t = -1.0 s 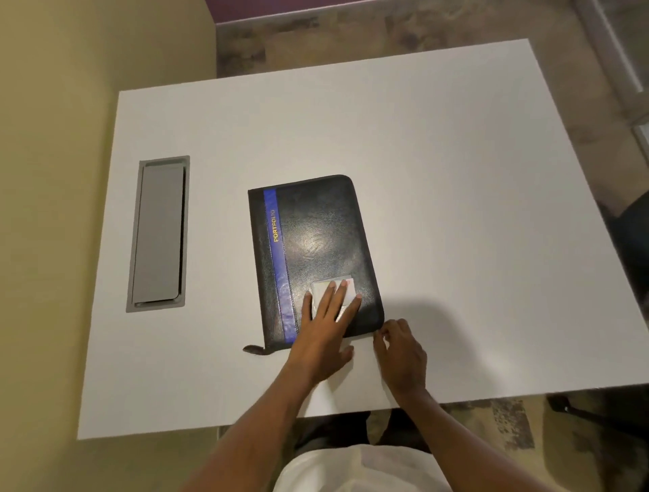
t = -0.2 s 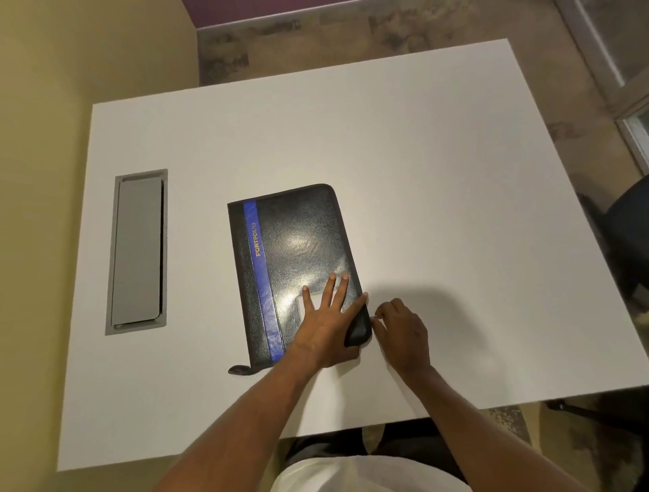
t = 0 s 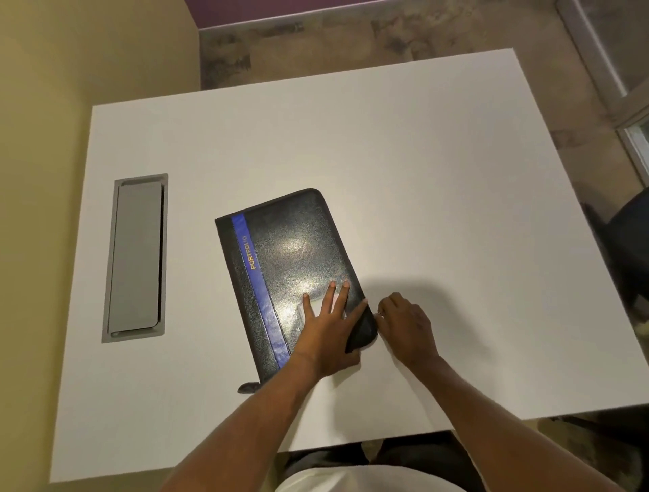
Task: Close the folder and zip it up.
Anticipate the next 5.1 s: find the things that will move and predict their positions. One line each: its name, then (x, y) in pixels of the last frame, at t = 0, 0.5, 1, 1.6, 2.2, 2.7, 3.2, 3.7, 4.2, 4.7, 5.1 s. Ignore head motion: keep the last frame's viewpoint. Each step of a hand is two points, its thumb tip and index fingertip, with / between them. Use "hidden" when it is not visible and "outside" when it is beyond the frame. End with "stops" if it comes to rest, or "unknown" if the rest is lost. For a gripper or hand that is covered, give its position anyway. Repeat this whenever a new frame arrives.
black portfolio folder with blue stripe: (293, 283) (293, 282) (292, 279) (294, 281) (299, 282) (299, 280) (309, 283) (310, 280) (309, 277) (308, 279) (309, 284)
left hand: (356, 355)/(362, 299) (367, 344)/(366, 303) (368, 343)/(363, 298) (365, 343)/(364, 300) (368, 359)/(369, 320) (291, 216)/(275, 197) (310, 206)/(299, 201) (306, 205)/(298, 199) (264, 220)/(245, 196) (265, 228)/(252, 203) (273, 258)/(249, 239)
right hand: (382, 315)/(385, 318) (376, 308)/(382, 309) (382, 310)/(385, 317) (358, 260)/(363, 260) (351, 212)/(355, 213) (349, 211)/(354, 211) (366, 200)/(365, 199) (309, 191)/(311, 189) (263, 194)/(266, 194) (283, 177)/(280, 168) (332, 243)/(349, 216)

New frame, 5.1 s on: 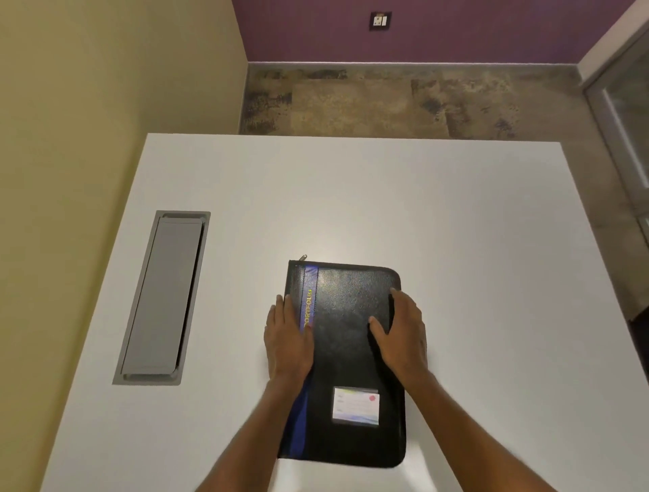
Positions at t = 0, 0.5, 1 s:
black portfolio folder with blue stripe: (343, 358) (342, 360) (309, 283)
left hand: (308, 323)/(285, 298) (307, 356)/(285, 345) (277, 278)/(258, 273)
right hand: (371, 318)/(392, 292) (382, 374)/(395, 354) (347, 292)/(362, 275)

